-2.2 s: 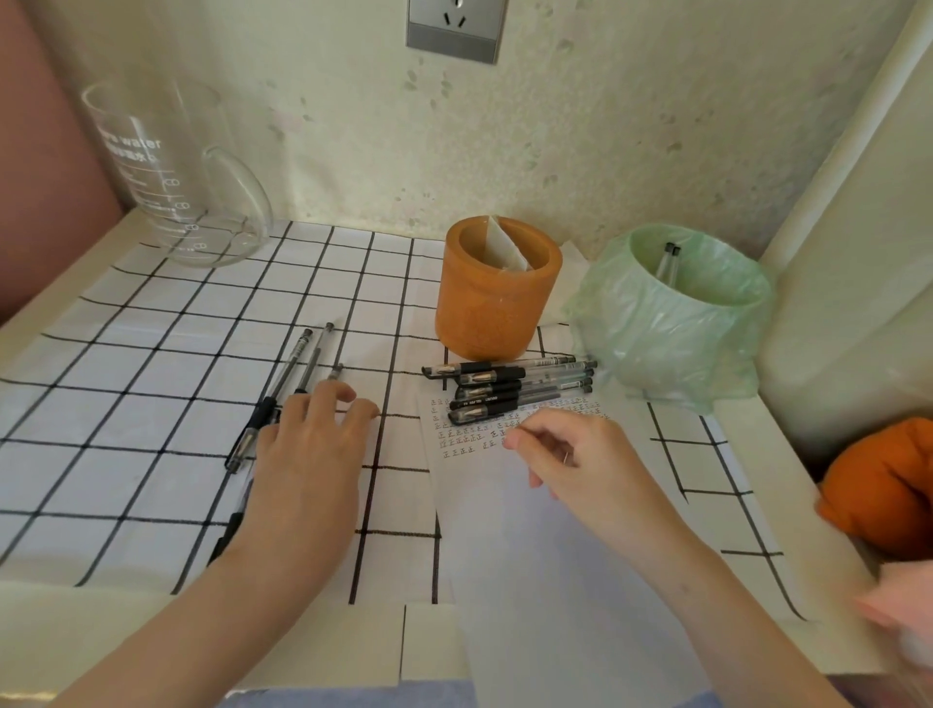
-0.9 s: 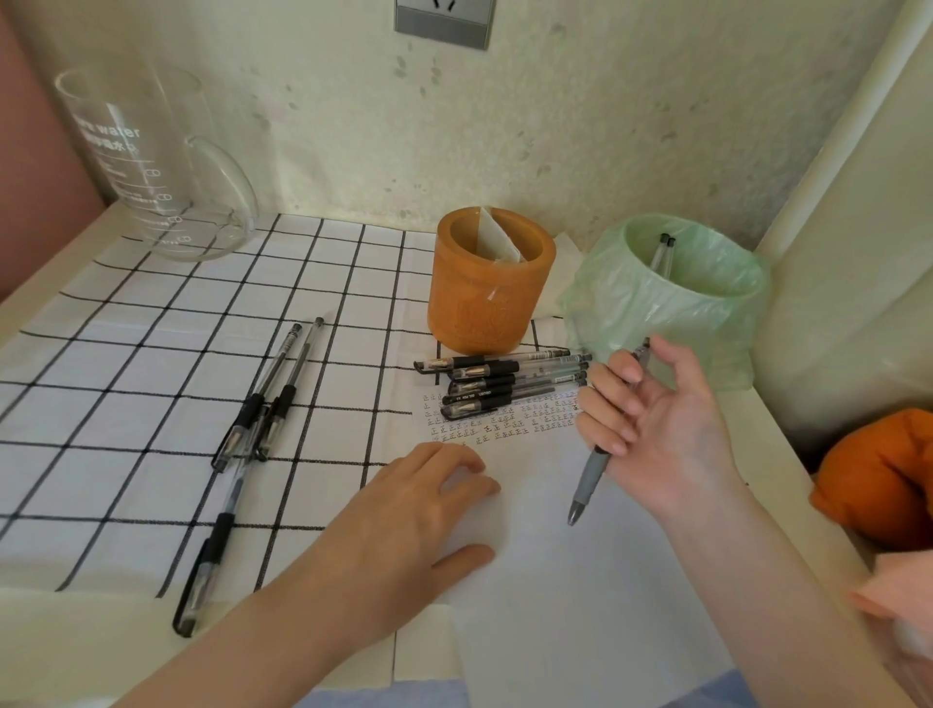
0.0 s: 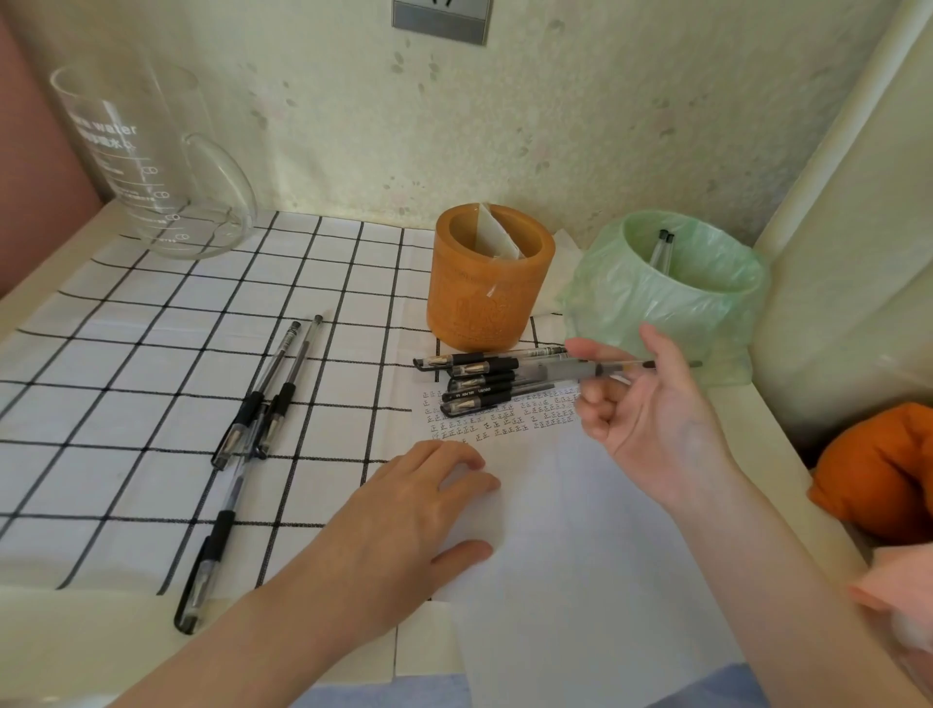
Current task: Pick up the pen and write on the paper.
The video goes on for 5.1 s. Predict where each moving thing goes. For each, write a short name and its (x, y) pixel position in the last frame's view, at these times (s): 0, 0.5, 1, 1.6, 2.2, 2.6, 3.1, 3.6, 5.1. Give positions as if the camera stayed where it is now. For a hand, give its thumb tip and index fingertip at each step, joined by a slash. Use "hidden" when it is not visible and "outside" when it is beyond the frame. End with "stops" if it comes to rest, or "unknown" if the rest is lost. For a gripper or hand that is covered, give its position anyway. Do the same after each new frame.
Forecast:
gray retractable pen: (605, 368) (649, 377) (671, 378) (666, 376) (667, 376) (670, 376) (665, 375) (672, 369) (560, 365)
left hand: (490, 542)/(498, 485) (487, 542)/(496, 485) (488, 541)/(496, 485) (488, 541)/(496, 485) (486, 542)/(494, 486) (488, 541)/(496, 485) (488, 541)/(495, 484) (489, 541)/(497, 483) (399, 470)/(407, 447)
right hand: (627, 327)/(563, 350) (595, 361)/(573, 366) (598, 372)/(613, 411) (597, 381)/(622, 411) (598, 386)/(625, 407) (600, 383)/(632, 405) (597, 388)/(629, 409) (607, 340)/(589, 396) (587, 326)/(538, 369)

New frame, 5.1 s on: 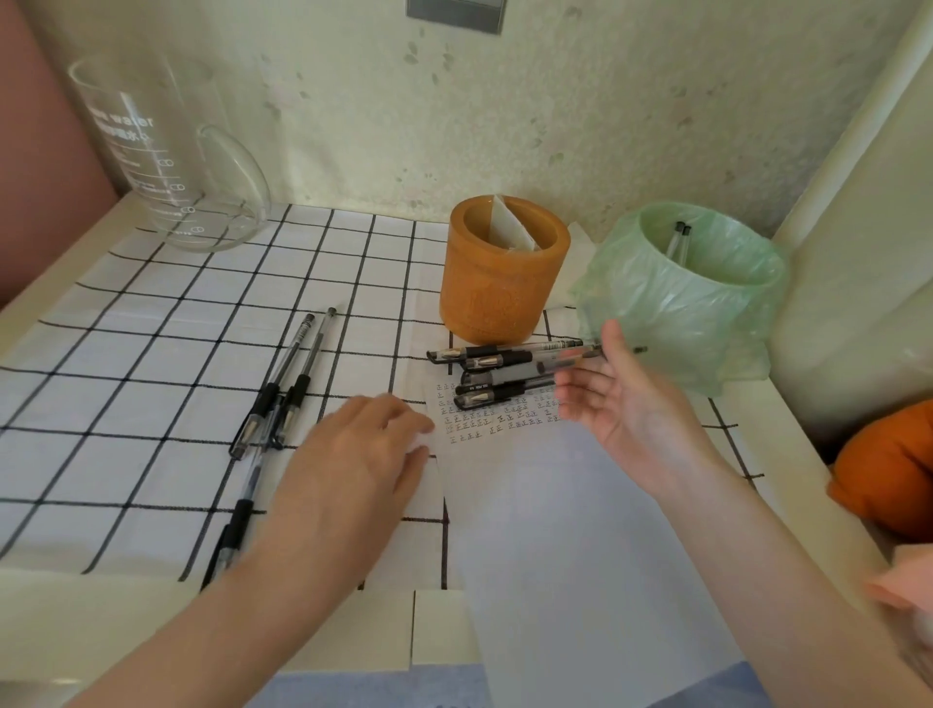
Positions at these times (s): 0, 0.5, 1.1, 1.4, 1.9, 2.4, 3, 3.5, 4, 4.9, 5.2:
gray retractable pen: (576, 358) (521, 368) stops
clear capped pen with black grip: (305, 375) (331, 361) (486, 411) (497, 406) (512, 412) (530, 416) (689, 353) (689, 363) stops
left hand: (414, 462)/(421, 439) (305, 461)/(343, 406) (438, 435)/(484, 412) (442, 414)/(458, 397) (485, 450)/(486, 411) (505, 428)/(532, 454) (544, 523)/(543, 443) (537, 542)/(541, 435) stops
right hand: (603, 319)/(553, 362) (563, 357)/(535, 365) (517, 371)/(492, 388) (520, 384)/(530, 389) (515, 397)/(557, 372) (518, 398)/(523, 399) (669, 333)/(670, 341) (602, 350)/(631, 402) (617, 368)/(638, 404) stops

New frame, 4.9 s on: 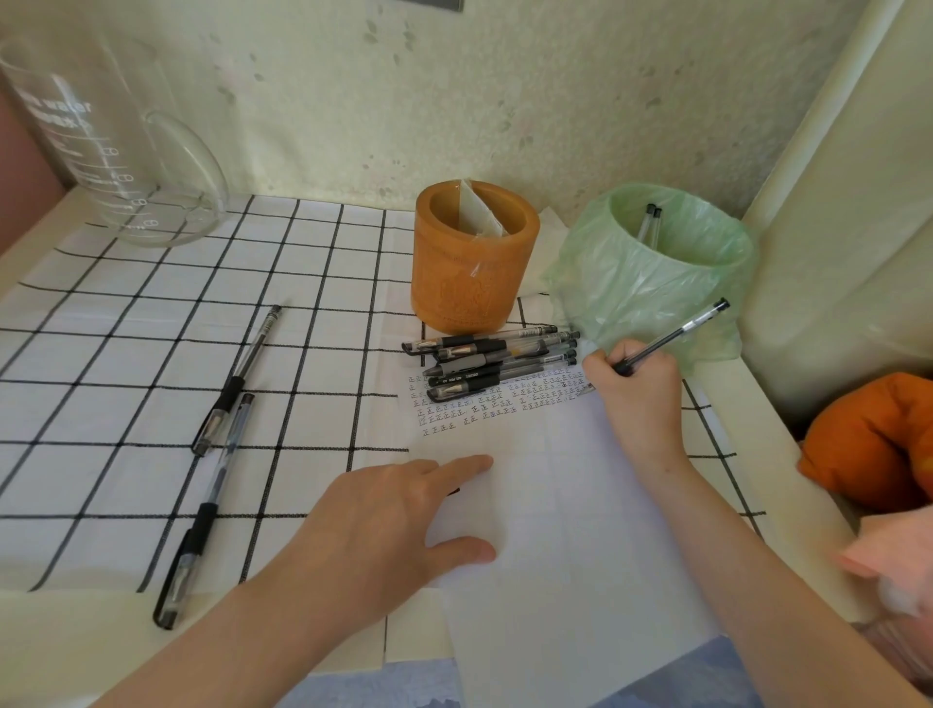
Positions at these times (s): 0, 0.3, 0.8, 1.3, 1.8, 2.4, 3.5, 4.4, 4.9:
clear capped pen with black grip: (656, 346) (656, 346) (656, 344) (666, 342) (561, 401) (530, 402) (494, 389) (501, 405) (501, 405)
bluish capped pen with black grip: (207, 508) (207, 508) (207, 508) (207, 508) (207, 508) (207, 508) (207, 508) (436, 419) (501, 415)
left hand: (509, 530)/(508, 423) (509, 528)/(508, 421) (511, 530)/(510, 422) (444, 430)/(468, 362) (492, 456)/(476, 355) (477, 439)/(460, 469) (378, 429)/(365, 438) (436, 437)/(449, 406) (474, 438)/(494, 460)
right hand: (592, 361)/(612, 384) (590, 360)/(608, 386) (592, 362)/(613, 382) (607, 316)/(587, 351) (495, 388)/(530, 417) (499, 394)/(478, 415) (510, 374)/(484, 392) (443, 412)/(417, 441) (463, 414)/(476, 425)

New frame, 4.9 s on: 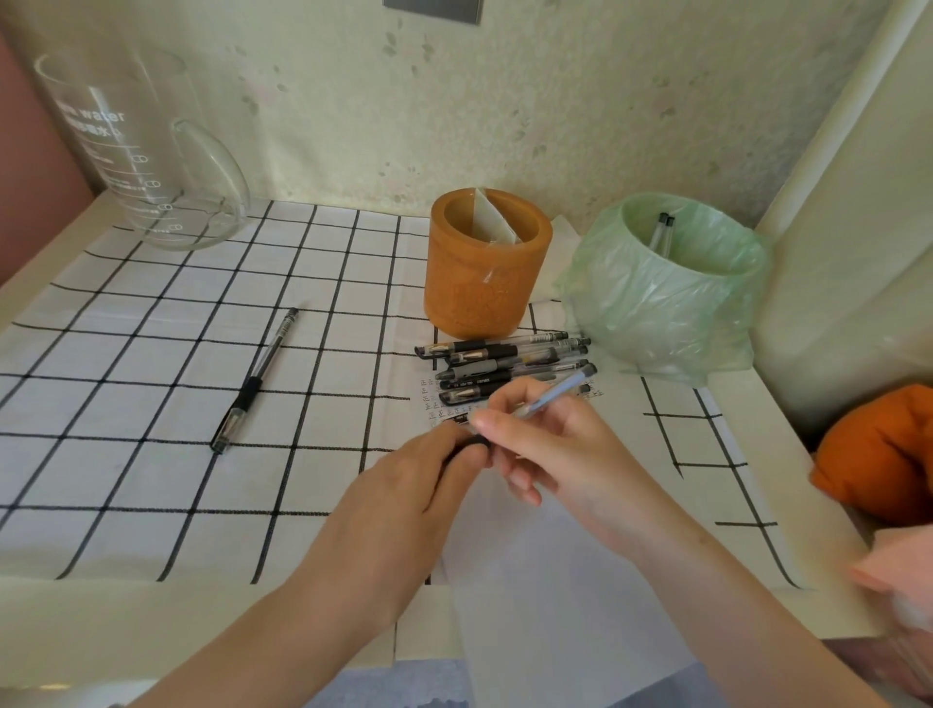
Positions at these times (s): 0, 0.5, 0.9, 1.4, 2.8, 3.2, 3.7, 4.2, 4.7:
bluish capped pen with black grip: (513, 419) (581, 392) (677, 367) (678, 361) (674, 360) (674, 362) (675, 359) (687, 365) (598, 401)
left hand: (485, 441)/(504, 463) (529, 483)/(515, 464) (523, 539)/(512, 433) (518, 539)/(509, 432) (519, 538)/(511, 432) (519, 541)/(510, 433) (520, 541)/(511, 432) (520, 520)/(504, 419) (495, 462)/(475, 354)
right hand: (475, 417)/(488, 429) (554, 374)/(513, 384) (600, 353)/(629, 382) (616, 363)/(639, 391) (613, 368)/(638, 390) (610, 370)/(640, 389) (615, 368)/(641, 389) (622, 364)/(643, 388) (536, 376)/(567, 416)

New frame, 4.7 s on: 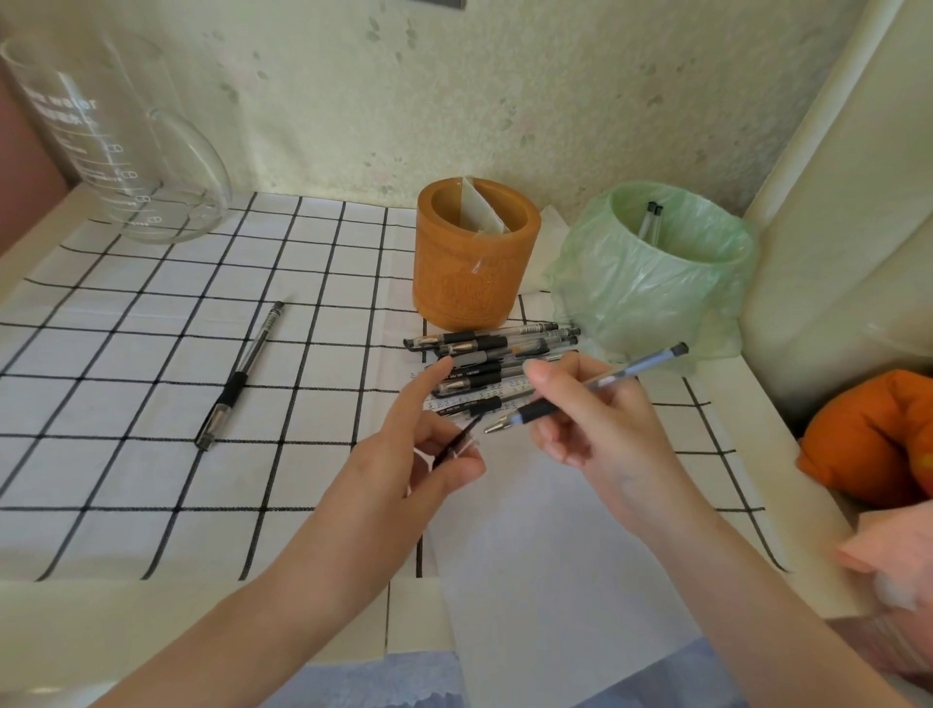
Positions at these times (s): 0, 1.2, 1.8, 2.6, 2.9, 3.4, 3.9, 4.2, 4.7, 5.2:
clear capped pen with black grip: (504, 400) (504, 400) (504, 400) (504, 400) (504, 400) (504, 400) (504, 400) (504, 400) (501, 378) (499, 379)
bluish capped pen with black grip: (586, 388) (491, 393) (499, 409) (499, 409) (499, 409) (499, 409) (499, 409) (499, 409) (508, 386) (503, 388)
clear capped pen with black grip: (241, 374) (241, 374) (241, 374) (491, 418) (515, 405) (572, 379) (676, 348) stops
left hand: (485, 453)/(463, 345) (448, 419)/(446, 476) (302, 415)/(301, 384) (440, 461)/(469, 408) (470, 445)/(490, 431) (507, 473)/(503, 448) (496, 503)/(505, 427) (500, 497)/(515, 430) (485, 462)/(491, 419) (503, 412)/(508, 383)
right hand: (526, 366)/(557, 405) (461, 402)/(462, 427) (525, 371)/(491, 391) (467, 391)/(444, 399) (479, 392)/(479, 418) (520, 375)/(553, 396) (599, 340)/(623, 371) (606, 334)/(626, 388) (615, 345)/(624, 379) (610, 346)/(627, 380)

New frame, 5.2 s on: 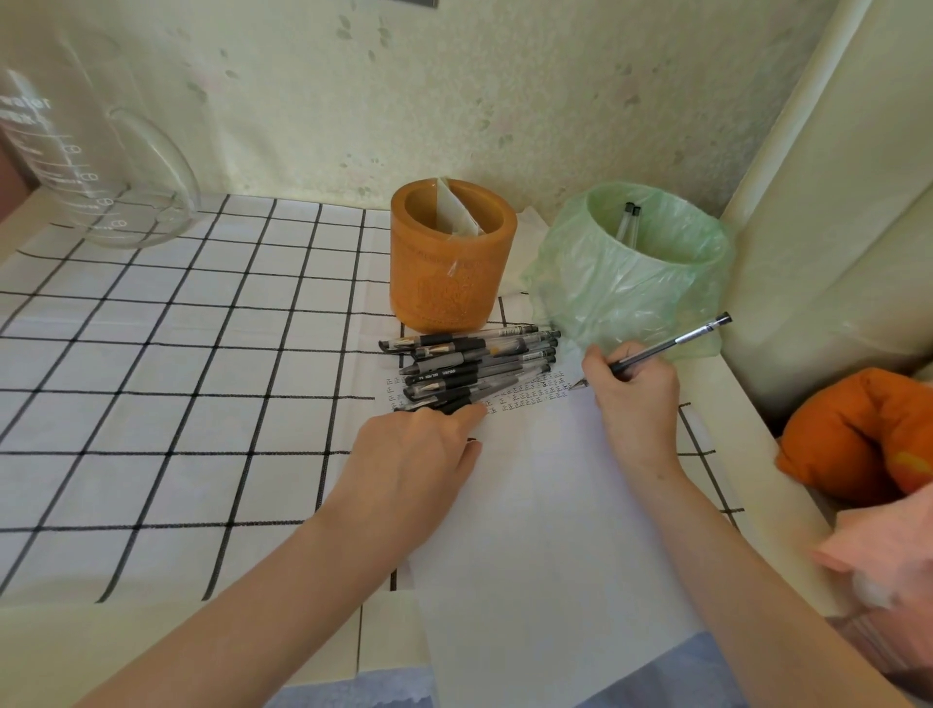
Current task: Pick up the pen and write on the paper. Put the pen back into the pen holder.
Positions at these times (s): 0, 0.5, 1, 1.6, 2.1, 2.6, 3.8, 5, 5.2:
clear capped pen with black grip: (650, 352) (648, 350) (648, 351) (648, 351) (648, 347) (623, 354) (533, 383) (520, 393) (528, 391)
bunch of black pens: (475, 362) (475, 362) (475, 362) (475, 362) (475, 362) (475, 362) (475, 362) (495, 360) (500, 357)
left hand: (481, 418)/(487, 387) (479, 421)/(490, 378) (486, 422)/(492, 372) (505, 445)/(494, 378) (506, 446)/(492, 377) (472, 406)/(490, 354) (472, 410)/(464, 438) (520, 415)/(457, 335) (519, 408)/(461, 341)
right hand: (589, 348)/(607, 382) (590, 352)/(609, 383) (590, 356)/(610, 383) (587, 359)/(612, 384) (590, 357)/(611, 381) (582, 326)/(551, 368) (496, 381)/(505, 400) (511, 401)/(497, 427) (516, 405)/(499, 425)

